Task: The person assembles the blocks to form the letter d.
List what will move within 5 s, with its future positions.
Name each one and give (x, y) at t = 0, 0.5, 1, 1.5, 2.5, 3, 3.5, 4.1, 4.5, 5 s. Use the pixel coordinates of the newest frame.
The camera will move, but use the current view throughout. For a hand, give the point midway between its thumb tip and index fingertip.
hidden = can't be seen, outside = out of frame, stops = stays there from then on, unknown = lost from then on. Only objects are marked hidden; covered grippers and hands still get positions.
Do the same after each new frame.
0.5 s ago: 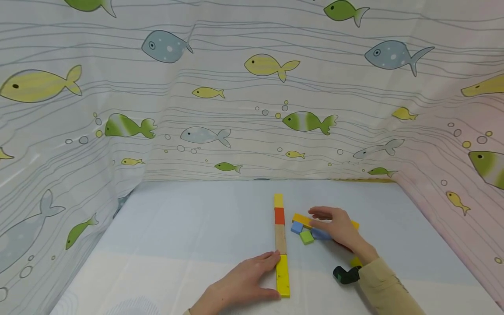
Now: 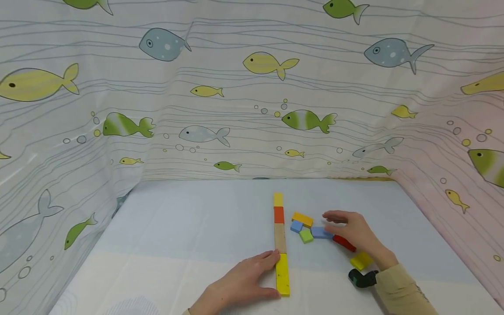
long blue block: (321, 233) (321, 233) (321, 233) (321, 232) (321, 232) (320, 229) (313, 225) (299, 219) (287, 213) (277, 208)
right hand: (321, 223) (323, 231) (323, 233) unknown

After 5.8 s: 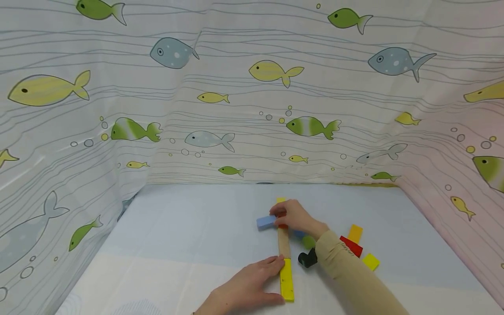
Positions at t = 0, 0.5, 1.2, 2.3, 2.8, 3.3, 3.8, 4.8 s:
right hand: (267, 219) (265, 222) (266, 224) (280, 214) (282, 217) (293, 218) (314, 222) (315, 227)

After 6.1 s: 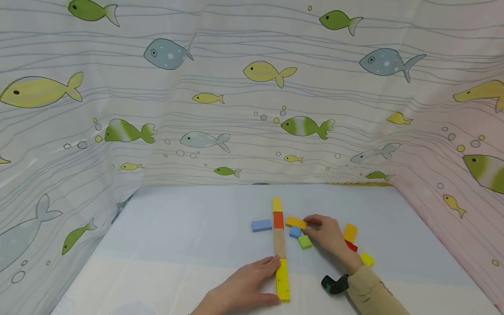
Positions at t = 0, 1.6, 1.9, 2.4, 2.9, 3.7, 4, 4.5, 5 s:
orange rectangular block: (296, 223) (294, 221) (294, 220) (292, 218) (281, 219) (256, 224) (251, 226) (245, 232) (244, 236)
right hand: (299, 226) (297, 223) (297, 222) (296, 220) (283, 219) (258, 222) (253, 224) (246, 228) (245, 232)

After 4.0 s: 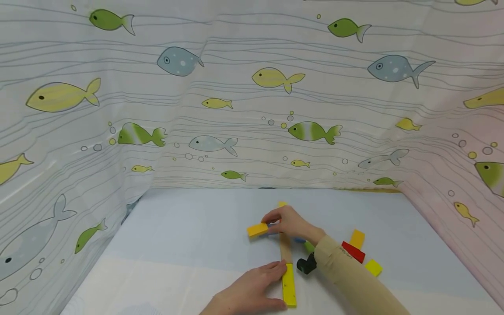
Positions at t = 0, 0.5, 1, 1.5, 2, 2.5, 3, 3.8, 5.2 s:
orange rectangular block: (257, 230) (252, 236) stops
left hand: (284, 287) (285, 287) (284, 287) (284, 287) (285, 286) (285, 287) (285, 287) (283, 281) (240, 244)
right hand: (259, 228) (253, 232) (252, 236) (253, 233) (258, 231) (261, 230) (269, 229) (302, 238) (342, 245)

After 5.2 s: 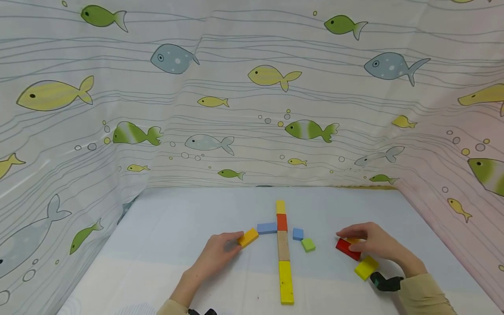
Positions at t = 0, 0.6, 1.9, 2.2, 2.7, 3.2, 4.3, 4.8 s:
orange rectangular block: (353, 239) (353, 239) (355, 233) (355, 233) (355, 232) (355, 232) (351, 226) (342, 228)
right hand: (339, 242) (352, 234) (351, 236) (352, 236) (353, 235) (353, 235) (349, 229) (340, 229)

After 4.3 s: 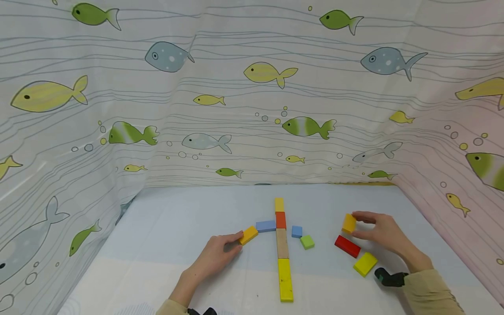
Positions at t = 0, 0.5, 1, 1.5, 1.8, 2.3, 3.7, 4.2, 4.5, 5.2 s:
orange rectangular block: (350, 223) (340, 225) (330, 225) (316, 227) (305, 228) (286, 233) (251, 255) (244, 257) (248, 253) (241, 266)
right hand: (347, 226) (339, 226) (329, 226) (314, 227) (302, 229) (283, 234) (247, 255) (240, 259) (243, 255) (236, 268)

